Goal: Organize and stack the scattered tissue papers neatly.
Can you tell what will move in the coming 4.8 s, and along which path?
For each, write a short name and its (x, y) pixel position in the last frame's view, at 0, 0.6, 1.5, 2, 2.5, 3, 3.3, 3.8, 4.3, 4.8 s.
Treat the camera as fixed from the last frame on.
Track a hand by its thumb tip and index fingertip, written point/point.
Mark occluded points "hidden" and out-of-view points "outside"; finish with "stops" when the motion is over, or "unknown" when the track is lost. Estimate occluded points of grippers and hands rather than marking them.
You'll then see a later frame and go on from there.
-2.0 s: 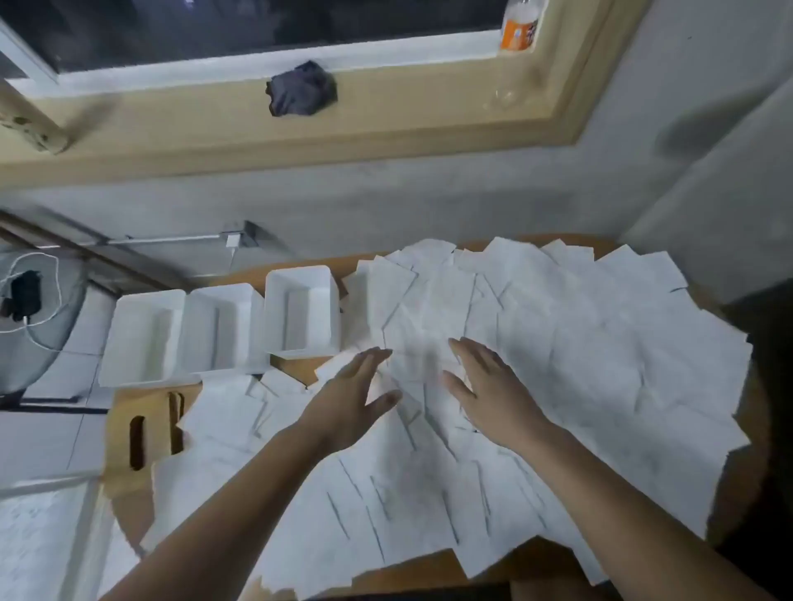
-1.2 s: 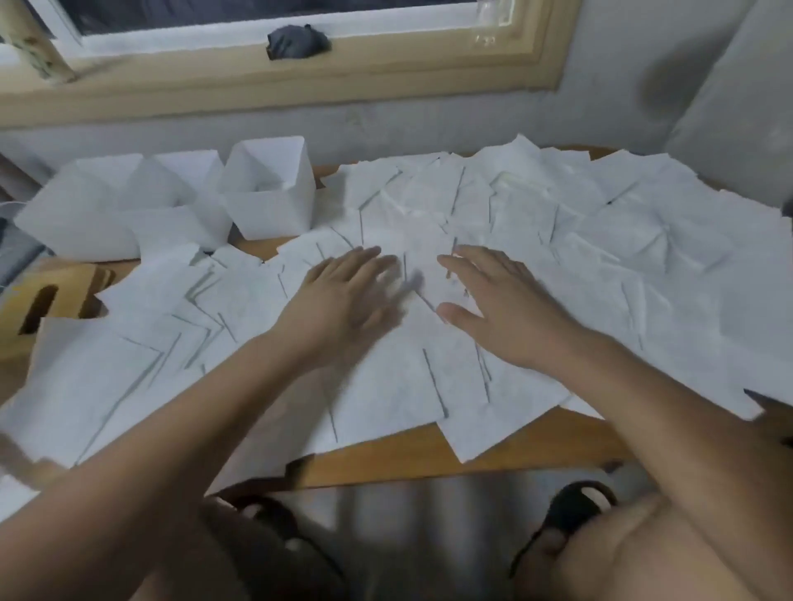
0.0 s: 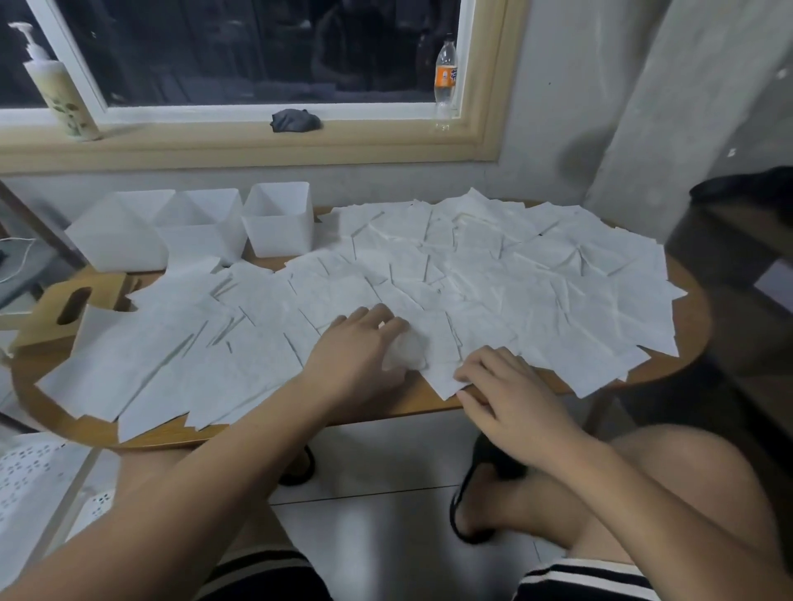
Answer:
white tissue sheet: (394, 349) (386, 322) (405, 302) (405, 336) stops
white tissue sheet: (452, 362) (452, 362) (452, 362) (457, 360) (466, 324) (391, 289) (371, 377) stops
white tissue sheet: hidden hidden hidden hidden hidden (442, 348) (442, 348) (446, 359) (442, 425) (444, 468)
white tissue sheet: hidden hidden hidden hidden hidden hidden hidden hidden (445, 370) (441, 397)
left hand: (402, 367)/(405, 332) (385, 291)/(378, 292) (397, 308)/(403, 292) (464, 392)/(452, 370) (426, 313)/(429, 308) (365, 275)/(357, 249) (377, 306)/(377, 282) (427, 377)/(427, 383) (413, 459)/(407, 452) (398, 477)/(392, 481)
right hand: (465, 393)/(461, 384) (468, 392)/(462, 383) (470, 398)/(460, 384) (484, 411)/(473, 377) (500, 379)/(501, 337) (477, 375)/(468, 346) (485, 361)/(473, 349) (483, 373)/(489, 376) (470, 403)/(464, 401) (451, 400)/(455, 402)

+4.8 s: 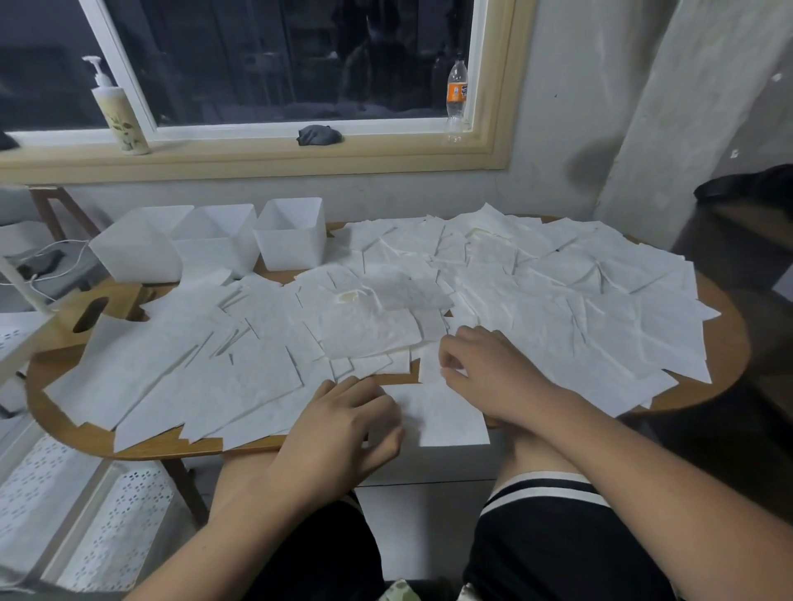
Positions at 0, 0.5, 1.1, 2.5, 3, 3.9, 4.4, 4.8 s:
white tissue sheet: (365, 325) (365, 325) (365, 325) (365, 325) (365, 325) (339, 416) (418, 495) (451, 545)
white tissue sheet: (434, 415) (438, 440) (437, 490) hidden hidden hidden hidden hidden
white tissue sheet: (436, 362) (445, 371) (467, 421) (432, 597) (441, 590) outside outside hidden
left hand: (394, 426)/(388, 429) (402, 442)/(396, 447) (411, 407)/(396, 357) (403, 514)/(388, 493) (399, 505)/(408, 502) (310, 385)/(315, 385) (365, 461)/(370, 470) (411, 496)/(405, 505)
right hand: (446, 367)/(450, 368) (451, 387)/(461, 387) (479, 388)/(485, 406) (469, 552)/(472, 479) (478, 538)/(471, 533) (448, 486)/(446, 423) (458, 473)/(448, 460) (484, 521)/(486, 504)

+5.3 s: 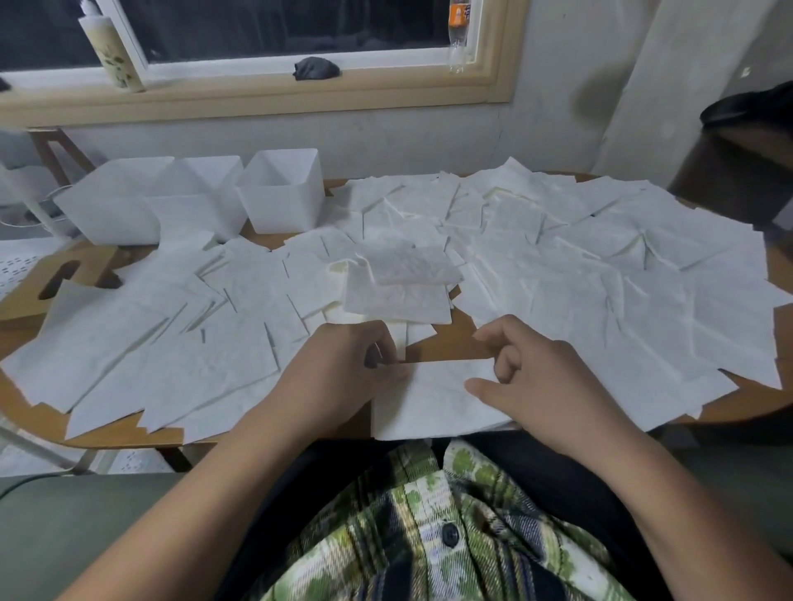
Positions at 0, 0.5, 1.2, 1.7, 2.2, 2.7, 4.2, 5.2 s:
white tissue sheet: (396, 301) (396, 301) (396, 301) (396, 301) (396, 301) (396, 301) (418, 289) (444, 381)
white tissue sheet: (411, 266) (401, 267) (404, 284) (453, 320) (442, 393) (442, 396) (447, 395) hidden
left hand: (405, 366)/(387, 364) (382, 286)/(379, 269) (380, 240)/(382, 244) (399, 289)/(398, 300) (399, 358)/(392, 365) (396, 368)/(391, 365) (364, 263)/(376, 261) (394, 343)/(384, 369)
right hand: (471, 380)/(476, 342) (477, 363)/(476, 356) (488, 350)/(486, 332) (489, 320)/(482, 309) (474, 389)/(485, 352) (484, 396)/(489, 336) (481, 329)/(482, 304) (482, 378)/(485, 338)

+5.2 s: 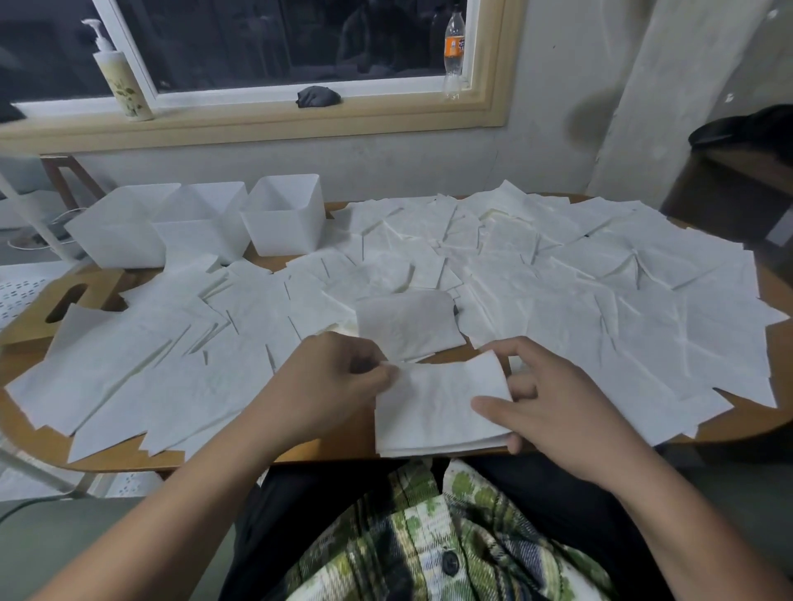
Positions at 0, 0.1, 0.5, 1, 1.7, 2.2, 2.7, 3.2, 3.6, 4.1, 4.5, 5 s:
white tissue sheet: (409, 325) (409, 325) (409, 325) (410, 328) (411, 316) (439, 242) (440, 291) (450, 378) (452, 412) (445, 416) stops
left hand: (392, 364)/(383, 391) (394, 371)/(382, 396) (378, 371)/(360, 377) (378, 325)/(357, 298) (355, 309)/(371, 295) (388, 277)/(377, 235) (398, 267)/(397, 270) (397, 362)/(361, 385) (401, 405)/(376, 431) (377, 370)/(352, 383) (361, 299)/(346, 289) (355, 292)/(353, 292)
right hand: (479, 398)/(481, 359) (480, 402)/(482, 352) (484, 409)/(484, 359) (474, 394)/(470, 370) (452, 328)/(449, 333) (481, 248)/(481, 260) (483, 278)/(485, 290) (495, 350)/(495, 347) (482, 379)/(489, 368) (482, 386)/(485, 361) (475, 383)/(474, 370) (473, 372)/(472, 360)

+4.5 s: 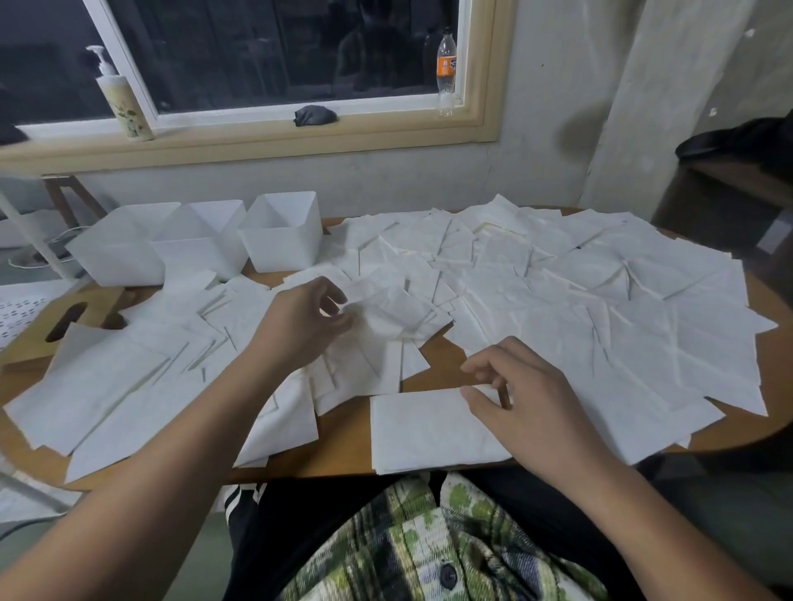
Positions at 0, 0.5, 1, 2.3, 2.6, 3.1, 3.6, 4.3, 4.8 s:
white tissue sheet: (378, 315) (376, 319) (393, 367) (445, 428) (443, 427) (434, 431) stops
white tissue sheet: hidden hidden hidden (381, 314) (381, 314) (381, 314) (382, 317) (389, 311) (421, 354)
left hand: (357, 314)/(342, 304) (350, 308)/(348, 307) (380, 345)/(390, 310) (395, 396)/(395, 397) (389, 393)/(382, 392) (352, 306)/(342, 297) (347, 317)/(344, 313) (357, 295)/(354, 294) (368, 317)/(363, 321)
right hand: (470, 396)/(468, 383) (468, 385)/(466, 373) (438, 371)/(453, 311) (474, 391)/(485, 395) (477, 402)/(482, 385) (451, 424)/(442, 406) (450, 425)/(442, 403) (464, 369)/(462, 345) (469, 340)/(492, 361)

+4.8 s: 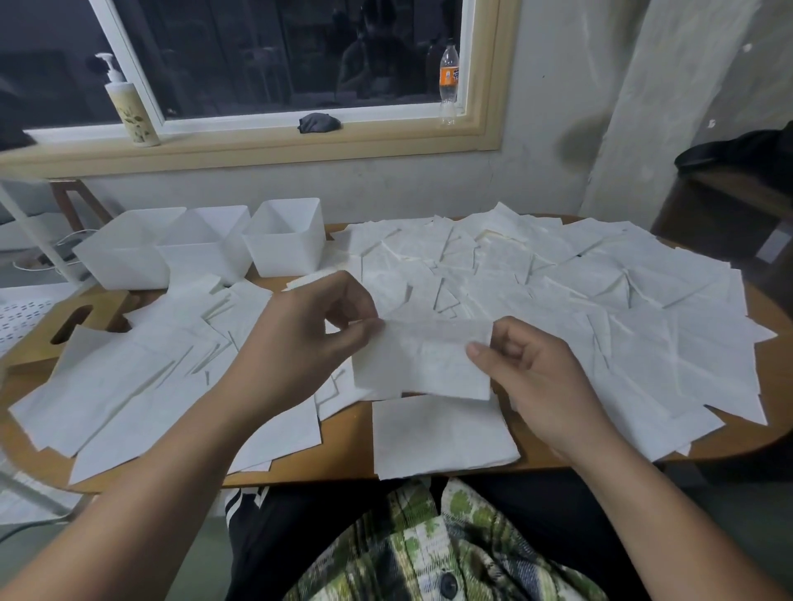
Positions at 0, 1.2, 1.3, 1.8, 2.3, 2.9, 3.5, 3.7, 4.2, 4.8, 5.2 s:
white tissue sheet: (424, 359) (442, 434) (442, 434) (442, 434) (442, 434) (442, 434) hidden hidden hidden hidden hidden
white tissue sheet: hidden (408, 324) (405, 324) (408, 319) (399, 342) (413, 358) (443, 431) (443, 433) hidden hidden hidden
stack of white tissues: hidden hidden hidden hidden hidden hidden (444, 441) (444, 441) (441, 433) (437, 423) (427, 386)
left hand: (372, 323)/(367, 326) (365, 328)/(355, 321) (367, 323)/(353, 318) (368, 318)/(371, 317) (366, 317)/(376, 318) (365, 324)/(374, 329) (389, 394)/(388, 404) (388, 403)/(385, 407) (416, 422)/(407, 398) (413, 405)/(417, 388) (402, 391)/(397, 366)
right hand: (472, 346)/(494, 368) (481, 410)/(485, 381) (482, 409)/(485, 380) (483, 383)/(486, 369) (451, 360)/(470, 312) (477, 339)/(477, 348) (492, 393)/(493, 388) (492, 395)/(493, 387) (477, 427)/(481, 385) (473, 415)/(483, 350) (466, 396)/(463, 366)

